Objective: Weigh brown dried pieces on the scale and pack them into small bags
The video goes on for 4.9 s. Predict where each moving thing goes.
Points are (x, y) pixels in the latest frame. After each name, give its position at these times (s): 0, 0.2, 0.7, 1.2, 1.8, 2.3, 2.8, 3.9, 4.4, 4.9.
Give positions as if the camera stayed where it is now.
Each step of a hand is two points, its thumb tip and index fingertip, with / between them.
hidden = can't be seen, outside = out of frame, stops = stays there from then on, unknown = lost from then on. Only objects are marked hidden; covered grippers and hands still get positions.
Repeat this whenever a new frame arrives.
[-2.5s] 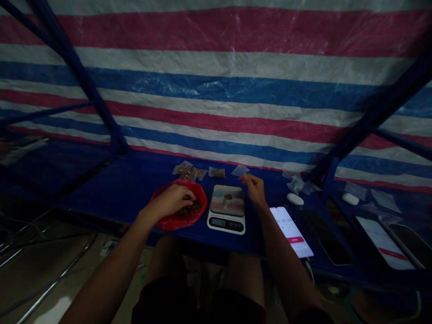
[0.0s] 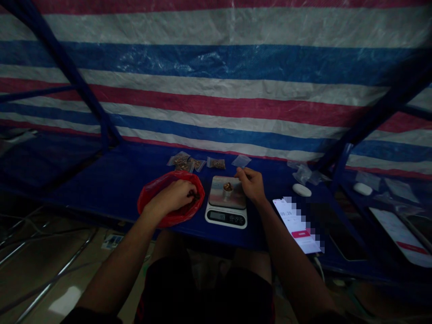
pinch of brown dried pieces: hidden hidden hidden (191, 189) (228, 184) (228, 185) (228, 184) (229, 187) (229, 187) hidden
left hand: (193, 197)/(197, 197) (190, 197)/(197, 195) (191, 196)/(194, 197) (197, 191)/(199, 192) (231, 186)/(234, 189) (230, 186)/(234, 189) (231, 189)/(236, 185) (229, 185)/(236, 183) (227, 183)/(234, 182) (225, 182)/(233, 180)

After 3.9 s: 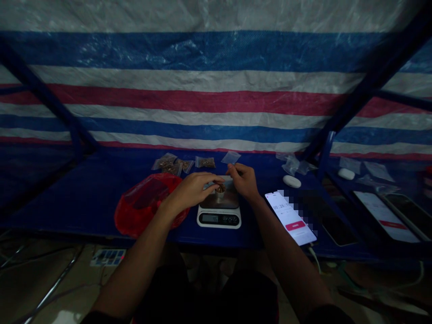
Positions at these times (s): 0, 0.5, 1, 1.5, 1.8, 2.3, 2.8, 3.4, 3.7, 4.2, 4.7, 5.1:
pinch of brown dried pieces: hidden hidden hidden hidden hidden hidden (168, 200) (218, 184) (219, 186) stops
left hand: (219, 185)/(225, 182) (216, 182)/(223, 180) (214, 182)/(222, 179) (184, 187)/(188, 189) (172, 210)/(182, 206) (172, 209)/(178, 206) (169, 202)/(173, 202) (218, 181)/(223, 184) (220, 182)/(225, 188) (221, 184)/(229, 182) (219, 184)/(227, 180) (212, 197)/(212, 195)

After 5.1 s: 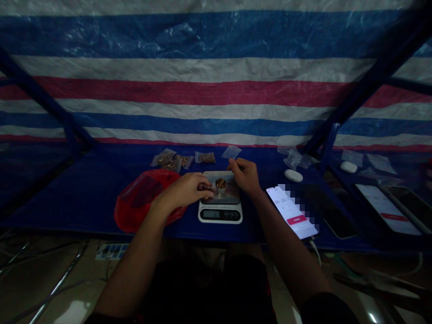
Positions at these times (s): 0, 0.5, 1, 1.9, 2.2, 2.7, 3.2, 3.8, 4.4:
small clear zip bag: (232, 152) (232, 152) (232, 152) (226, 156) (222, 156) (187, 160) (188, 173) (206, 184) (210, 185)
left hand: (212, 193)/(212, 191) (212, 193)/(215, 195) (169, 197)/(171, 199) (181, 203)/(189, 198) (185, 201)/(192, 198) (199, 165)/(191, 142) (196, 178)/(194, 163) (213, 192)/(216, 179) (217, 192)/(221, 181)
right hand: (229, 159)/(228, 172) (229, 160)/(228, 172) (230, 159)/(227, 169) (233, 150)/(235, 151) (230, 153)/(230, 156) (190, 158)/(195, 164) (200, 167)/(194, 165) (227, 190)/(226, 177) (221, 190)/(219, 183)

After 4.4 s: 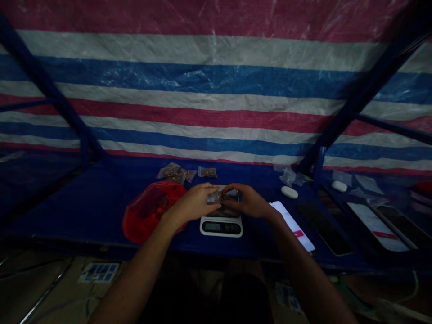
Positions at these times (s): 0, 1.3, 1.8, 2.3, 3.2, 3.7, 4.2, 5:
small clear cup: (226, 196) (227, 182) (226, 201) stops
small clear zip bag: (213, 197) (209, 194) (192, 172) (194, 180) stops
left hand: (220, 204)/(224, 194) (215, 198)/(211, 175) (199, 174)/(192, 158) (177, 172)/(170, 164) (153, 207)/(155, 196) (161, 214)/(166, 213) (171, 213)/(174, 207) (169, 208)/(173, 209)
right hand: (224, 203)/(222, 196) (230, 192)/(214, 176) (224, 200)/(221, 187) (224, 173)/(224, 169) (187, 195)/(181, 196) unknown

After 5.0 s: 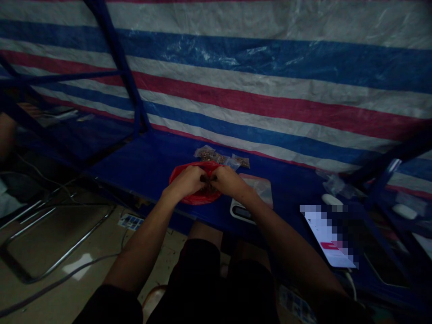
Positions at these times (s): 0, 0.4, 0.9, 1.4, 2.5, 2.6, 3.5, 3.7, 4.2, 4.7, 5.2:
pinch of brown dried pieces: hidden hidden hidden (203, 180) (260, 181) (259, 184) stops
left hand: (205, 183)/(207, 185) (204, 184)/(208, 184) (200, 182)/(204, 182) (205, 181)/(207, 183) (261, 180)/(268, 181) (260, 181)/(266, 184) (266, 183)/(275, 183) (262, 174)/(267, 176) (205, 186)/(208, 185) (207, 186)/(214, 185) (213, 182)/(217, 183)
right hand: (213, 182)/(212, 184) (215, 178)/(213, 181) (259, 176)/(255, 178) (262, 181)/(258, 181) (250, 277)/(243, 279) (247, 270)/(241, 271) (286, 189)/(283, 197) (295, 157)/(284, 170) (283, 158)/(273, 169) (280, 159)/(272, 170) (280, 159)/(273, 172)

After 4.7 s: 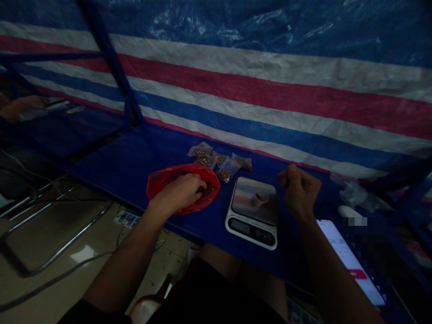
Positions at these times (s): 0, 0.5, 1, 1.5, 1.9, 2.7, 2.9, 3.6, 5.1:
red plastic bag: (184, 188) (184, 188) (184, 188) (198, 190) (192, 194) stops
left hand: (200, 193)/(208, 191) (206, 189)/(212, 189) (209, 190)/(215, 192) (217, 183)/(221, 189) (210, 186)/(213, 190) (265, 195)/(271, 200) (271, 195)/(278, 199) (204, 187)/(204, 192) (203, 191)/(207, 189)
right hand: (291, 165)/(279, 178) (290, 166)/(279, 180) (293, 165)/(281, 180) (294, 165)/(282, 180) (291, 167)/(281, 180) (293, 167)/(282, 180) (293, 167)/(283, 181) (275, 206)/(272, 207) (210, 185)/(207, 184)

